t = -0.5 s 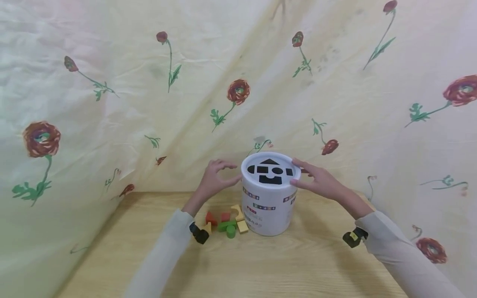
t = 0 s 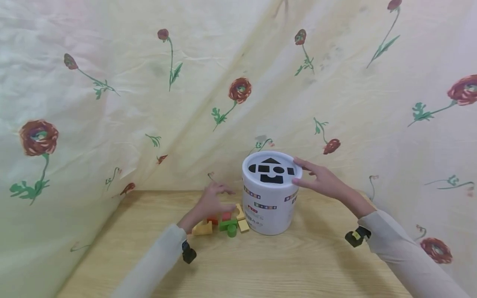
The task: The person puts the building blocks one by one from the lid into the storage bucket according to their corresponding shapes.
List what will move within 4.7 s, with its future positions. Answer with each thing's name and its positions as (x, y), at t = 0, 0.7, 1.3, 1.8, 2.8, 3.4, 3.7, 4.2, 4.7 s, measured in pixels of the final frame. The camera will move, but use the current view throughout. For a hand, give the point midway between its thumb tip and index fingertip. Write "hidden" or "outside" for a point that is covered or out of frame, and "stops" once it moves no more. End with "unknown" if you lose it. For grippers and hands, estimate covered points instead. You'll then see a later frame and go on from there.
green cylinder block: (232, 231) (232, 231) (232, 228) (232, 230) (234, 230) (230, 208) (228, 190) (239, 171) (256, 159)
left hand: (244, 201) (244, 225) (242, 231) (242, 233) (243, 233) (239, 210) (237, 191) (249, 171) (266, 158)

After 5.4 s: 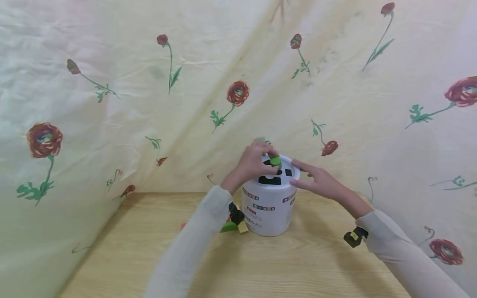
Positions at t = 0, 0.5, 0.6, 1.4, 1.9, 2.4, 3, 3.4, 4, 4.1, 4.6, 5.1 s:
left hand: (286, 162) (287, 165) (287, 165) (286, 167) (286, 167) (275, 166) (246, 164) (235, 175) (234, 208) (234, 212) (230, 225) (227, 228)

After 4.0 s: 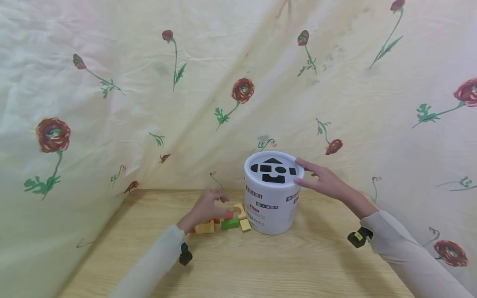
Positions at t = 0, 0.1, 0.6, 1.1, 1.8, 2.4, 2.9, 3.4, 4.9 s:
long green rectangular block: (230, 223) (230, 223) (230, 223) (230, 223) (231, 225) (224, 220) (222, 210) (220, 182) (282, 161)
left hand: (238, 207) (237, 210) (234, 223) (230, 226) (230, 226) (233, 219) (230, 208) (225, 179) (286, 154)

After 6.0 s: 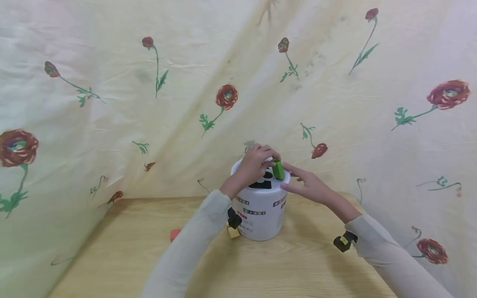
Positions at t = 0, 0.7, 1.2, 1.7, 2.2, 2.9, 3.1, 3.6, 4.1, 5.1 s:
left hand: (285, 161) (290, 162) (295, 165) (294, 164) (291, 162) (289, 165) (288, 165) (278, 167) (250, 173) (229, 214)

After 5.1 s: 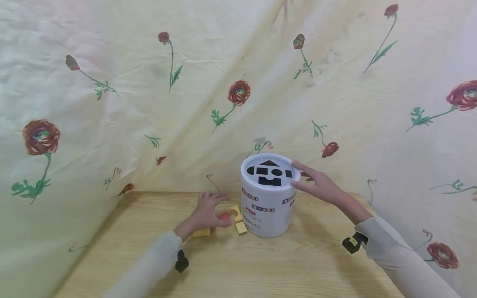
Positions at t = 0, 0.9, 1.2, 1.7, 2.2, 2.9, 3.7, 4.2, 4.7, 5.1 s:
yellow half-round block: (241, 228) (241, 228) (241, 228) (241, 227) (241, 227) (238, 227) (224, 199) (229, 175) (240, 165) (249, 164)
left hand: (238, 210) (252, 230) (252, 231) (249, 230) (248, 230) (245, 228) (230, 200) (235, 176) (249, 165) (258, 163)

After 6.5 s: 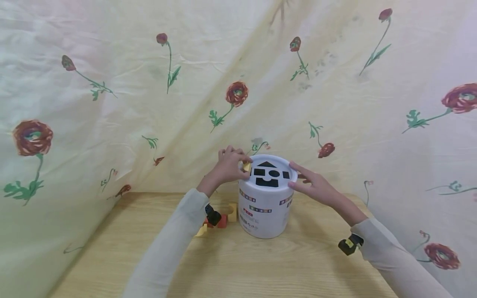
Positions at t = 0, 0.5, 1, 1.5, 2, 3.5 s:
left hand: (259, 169) (259, 167) (258, 166) (252, 165) (239, 176) (243, 214)

